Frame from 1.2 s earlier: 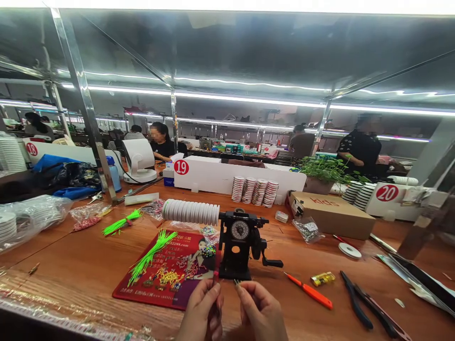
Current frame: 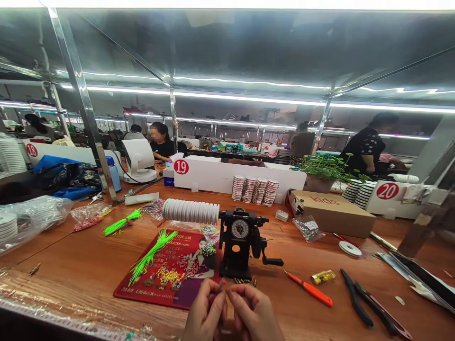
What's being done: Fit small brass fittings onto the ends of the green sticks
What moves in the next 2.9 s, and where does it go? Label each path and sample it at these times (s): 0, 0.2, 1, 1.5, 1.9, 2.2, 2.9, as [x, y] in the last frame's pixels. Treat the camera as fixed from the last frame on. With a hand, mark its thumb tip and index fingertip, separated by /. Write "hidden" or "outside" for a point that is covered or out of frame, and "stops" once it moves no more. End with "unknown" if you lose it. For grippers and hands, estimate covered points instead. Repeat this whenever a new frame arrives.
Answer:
small red piece on thin line: [223, 281] [222, 282] [215, 281] [216, 282] [222, 283] [224, 291] [238, 273]
left hand: [227, 291]/[225, 301] [223, 290]/[221, 303] [221, 287]/[212, 299] [223, 288]/[212, 298] [227, 292]/[220, 305] [227, 295]/[222, 307] [233, 280]/[232, 289]
right hand: [228, 288]/[224, 298] [230, 295]/[230, 306] [236, 299]/[231, 306] [237, 299]/[232, 306] [234, 295]/[236, 305] [232, 295]/[227, 304] [270, 286]/[263, 286]

